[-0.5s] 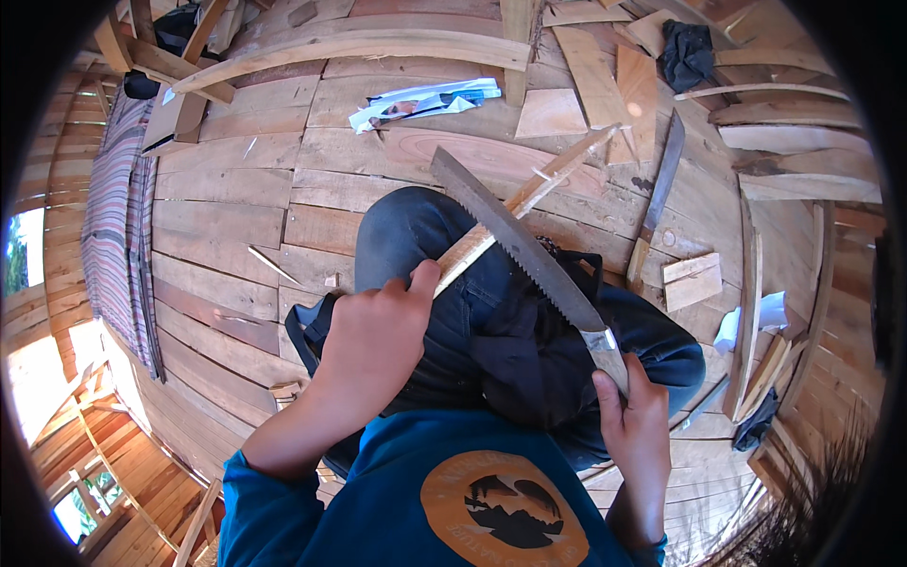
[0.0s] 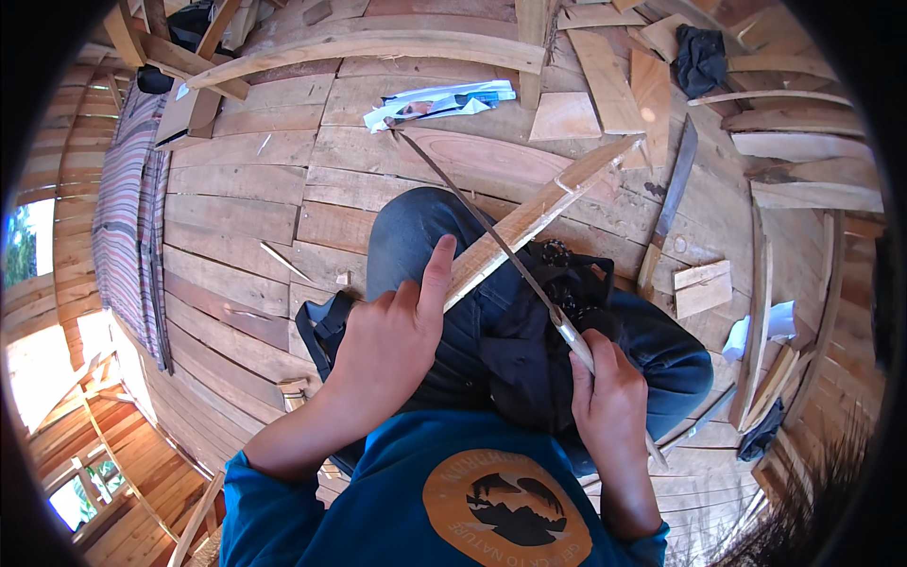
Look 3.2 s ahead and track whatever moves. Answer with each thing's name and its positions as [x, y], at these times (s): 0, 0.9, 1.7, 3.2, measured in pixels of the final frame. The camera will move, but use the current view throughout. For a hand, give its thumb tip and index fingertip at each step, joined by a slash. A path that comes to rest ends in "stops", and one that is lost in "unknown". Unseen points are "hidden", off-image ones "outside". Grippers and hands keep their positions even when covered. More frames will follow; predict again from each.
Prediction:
hand saw with long handle: [533, 286] [522, 299] [525, 270] [558, 270]
left hand: [422, 308]/[442, 240] [412, 311]/[449, 230] [426, 312]/[426, 301] [428, 307]/[434, 288]
right hand: [574, 356]/[585, 334] [570, 373]/[581, 330] [569, 340]/[582, 304] [577, 319]/[598, 298]

